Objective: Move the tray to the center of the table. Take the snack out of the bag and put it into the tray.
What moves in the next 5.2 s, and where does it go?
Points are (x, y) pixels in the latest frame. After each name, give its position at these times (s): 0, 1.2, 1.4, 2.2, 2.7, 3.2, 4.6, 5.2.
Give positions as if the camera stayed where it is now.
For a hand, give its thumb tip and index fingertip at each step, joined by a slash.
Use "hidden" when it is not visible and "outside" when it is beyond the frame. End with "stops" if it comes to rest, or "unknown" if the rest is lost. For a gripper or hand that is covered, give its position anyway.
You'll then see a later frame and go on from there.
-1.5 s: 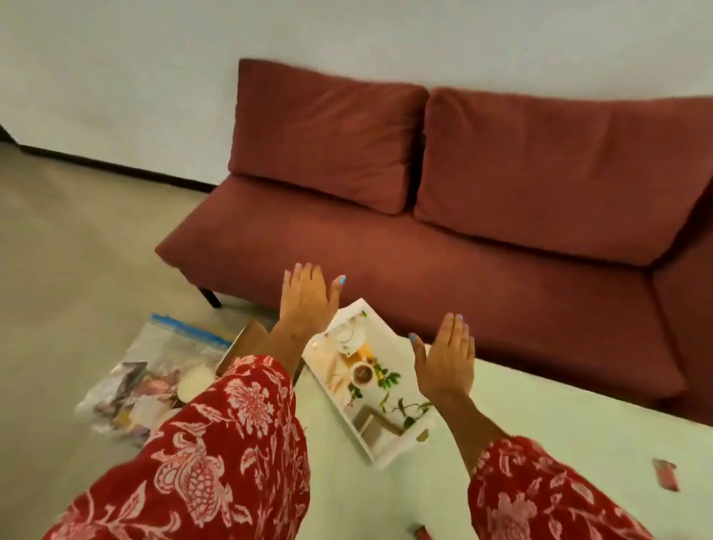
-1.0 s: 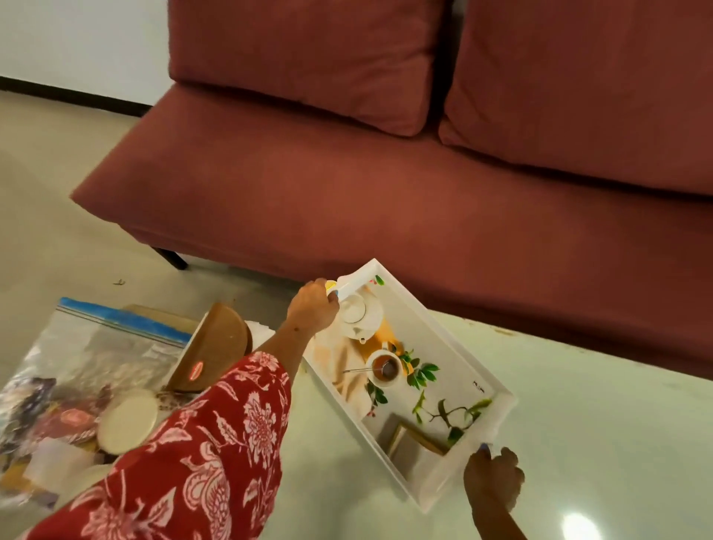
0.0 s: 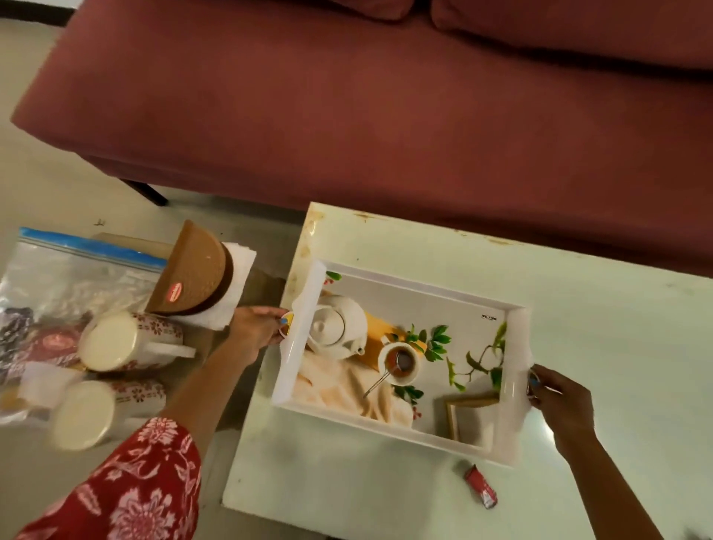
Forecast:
white printed serving tray: (402, 362) (395, 337) stops
clear zip bag with blue seal: (72, 312) (72, 312) (72, 312) (102, 321) (132, 325) (14, 231) (403, 369) (382, 395)
dark purple peanut packet: (13, 334) (13, 334) (13, 334) (13, 334) (5, 350) outside hidden (390, 483)
red and yellow snack packet: (53, 347) (53, 347) (53, 347) (53, 347) (67, 356) outside hidden outside
left hand: (285, 322)/(289, 316) (192, 355)/(189, 350) (50, 401)/(41, 388) outside (3, 388)/(10, 402) outside (407, 451)/(416, 495) (246, 495)/(238, 493)
right hand: (533, 389)/(531, 370) (461, 325)/(475, 301) (347, 298)/(367, 267) (59, 259)/(79, 239) (80, 255)/(95, 251) outside (443, 426)/(432, 436) (593, 460)/(583, 449)

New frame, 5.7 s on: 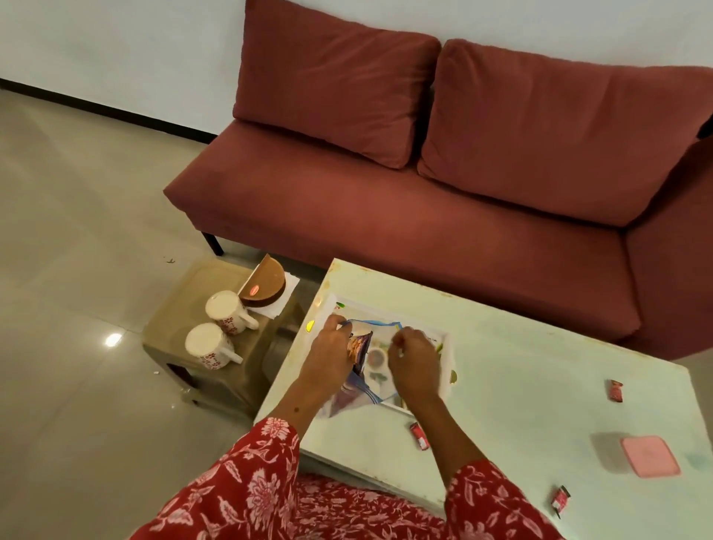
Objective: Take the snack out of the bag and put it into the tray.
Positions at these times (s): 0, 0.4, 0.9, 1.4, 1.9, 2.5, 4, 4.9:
clear zip bag with blue seal: (368, 365) (371, 382) (381, 384) (388, 359) (386, 332) (390, 348) (402, 375) (384, 350)
dark purple peanut packet: (358, 351) (352, 358) (362, 354) (368, 332) (485, 334) (442, 397) hidden (446, 393)
red and yellow snack packet: hidden hidden hidden (375, 371) (367, 339) (364, 352) (397, 345) (444, 346)
red and yellow snack packet: hidden hidden hidden hidden hidden (377, 363) (388, 379) (364, 361)
left hand: (354, 346)/(352, 318) (338, 361)/(340, 329) (347, 357)/(353, 331) (345, 338)/(347, 311) (348, 313)/(342, 286) (342, 332)/(344, 308) (377, 356)/(370, 324) (335, 345)/(336, 319)
right hand: (399, 347)/(396, 342) (348, 370)/(354, 377) (358, 369)/(373, 378) (379, 328)/(381, 337) (498, 317)/(492, 328) (457, 405)/(455, 408) (401, 329)/(404, 337) (446, 348)/(445, 349)

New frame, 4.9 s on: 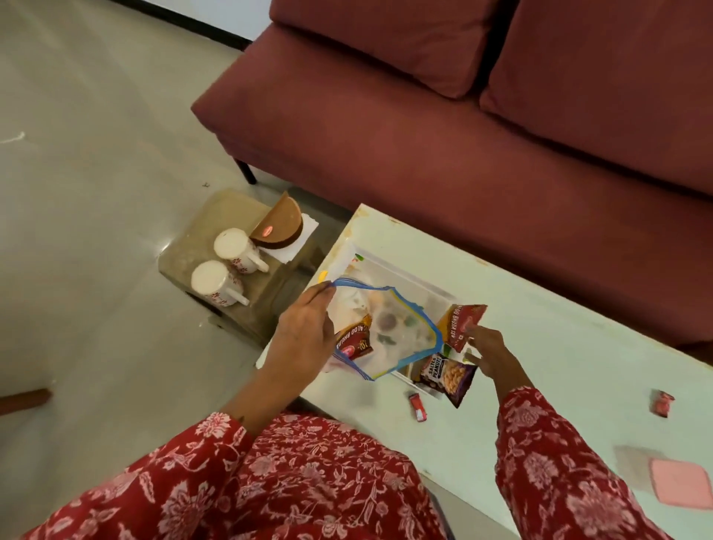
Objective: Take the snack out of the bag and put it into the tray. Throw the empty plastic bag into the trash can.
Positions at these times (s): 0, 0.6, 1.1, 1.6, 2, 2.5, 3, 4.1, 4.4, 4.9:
clear zip bag with blue seal: (379, 331) (383, 350) (394, 370) (407, 392) (391, 360) (369, 341) (359, 357) (378, 403) (365, 389) (359, 433)
red and yellow snack packet: (353, 340) (359, 354) (369, 349) (378, 344) (500, 361) (445, 342) stops
left hand: (322, 317)/(329, 287) (335, 332)/(346, 300) unknown
right hand: (462, 328)/(462, 329) (411, 330)/(404, 338) unknown

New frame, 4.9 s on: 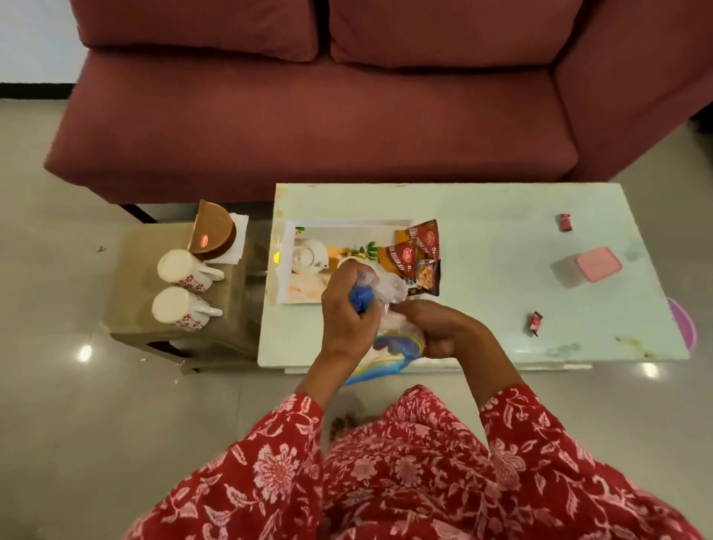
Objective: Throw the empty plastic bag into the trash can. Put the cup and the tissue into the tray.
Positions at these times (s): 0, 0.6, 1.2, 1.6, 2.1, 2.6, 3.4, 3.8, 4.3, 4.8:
clear zip bag with blue seal: (381, 317) (578, 317) outside outside outside outside (701, 296) (694, 315) stops
left hand: (369, 292)/(364, 285) (571, 289)/(564, 265) outside outside outside outside outside outside outside (628, 277)/(584, 277)
right hand: (381, 302)/(368, 320) (552, 276)/(542, 291) outside outside outside outside outside/(689, 306) outside outside (677, 248)/(655, 248)

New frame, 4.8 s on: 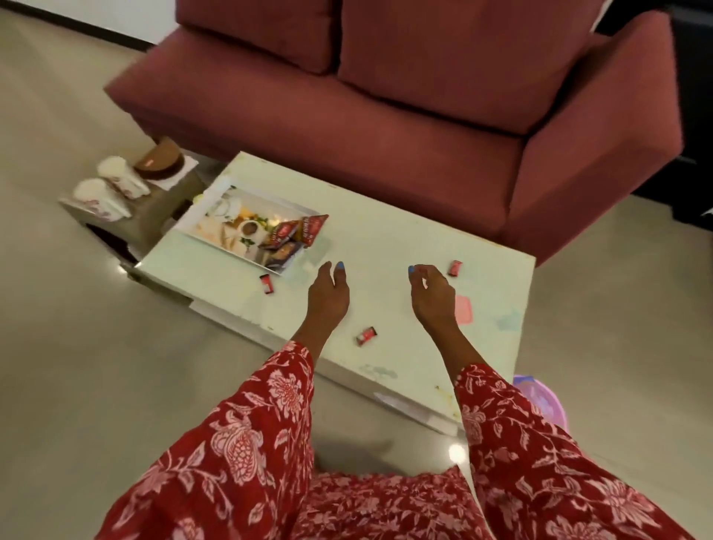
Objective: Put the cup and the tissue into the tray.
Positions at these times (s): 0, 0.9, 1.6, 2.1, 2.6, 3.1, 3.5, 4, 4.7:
white floral mug: (123, 177) (123, 177) (123, 177) (116, 177) (120, 174) (208, 178) (251, 206) stops
white floral mug: (100, 198) (100, 198) (100, 198) (100, 194) (100, 195) (177, 203) (235, 216) (239, 221) (234, 221)
left hand: (340, 265)/(330, 262) (143, 210)/(135, 217) (75, 189)/(56, 180) (91, 199)/(75, 176) (99, 195)/(85, 178) (174, 208)/(165, 187) (236, 219)/(226, 202) (243, 228)/(231, 207) (186, 199)/(178, 187)
right hand: (414, 268)/(414, 270) (198, 179)/(203, 187) (98, 171)/(105, 151) (108, 180)/(97, 154) (108, 176)/(106, 154) (200, 182)/(199, 157) (248, 211)/(244, 187) (251, 213)/(245, 189) (223, 192)/(227, 169)

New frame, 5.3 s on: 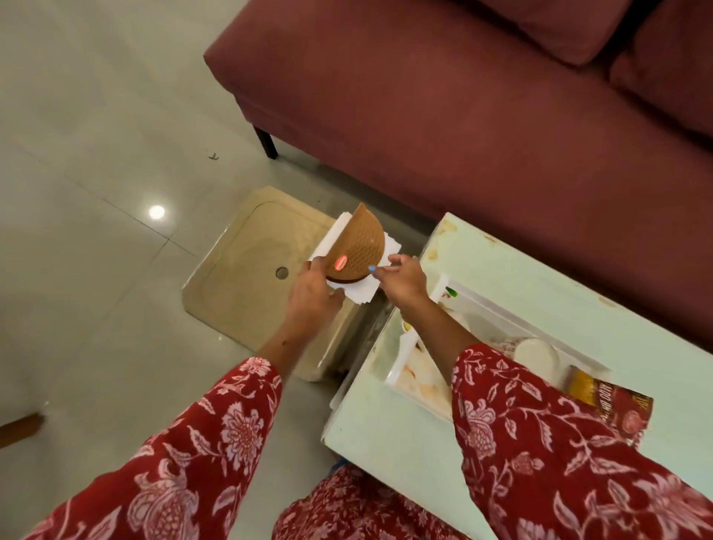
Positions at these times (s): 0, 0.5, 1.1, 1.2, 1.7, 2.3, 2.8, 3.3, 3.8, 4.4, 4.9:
brown semicircular napkin holder: (356, 246) (353, 236) (432, 296) (447, 317) (453, 332) (454, 321) stops
stack of white tissues: (360, 267) (360, 267) (360, 267) (360, 267) (360, 267) (356, 253) (359, 261) (392, 294) (467, 329) (462, 319) (460, 321)
left hand: (338, 290)/(327, 261) (343, 273)/(327, 233) (413, 312)/(412, 309) (429, 331)/(429, 327) (433, 347)/(432, 333) (381, 279)/(368, 269) (343, 258)/(315, 252) (379, 301)/(377, 293) (457, 333)/(456, 331) (448, 338)/(453, 331) (443, 361)/(443, 345)
right hand: (368, 267)/(386, 260) (355, 244)/(360, 244) (450, 302)/(465, 292) (464, 323)/(472, 315) (470, 351)/(474, 327) (420, 297)/(433, 286) (362, 264)/(376, 271) (393, 300)/(406, 296) (479, 340)/(472, 342) (465, 344)/(462, 338) (450, 354)/(445, 335)

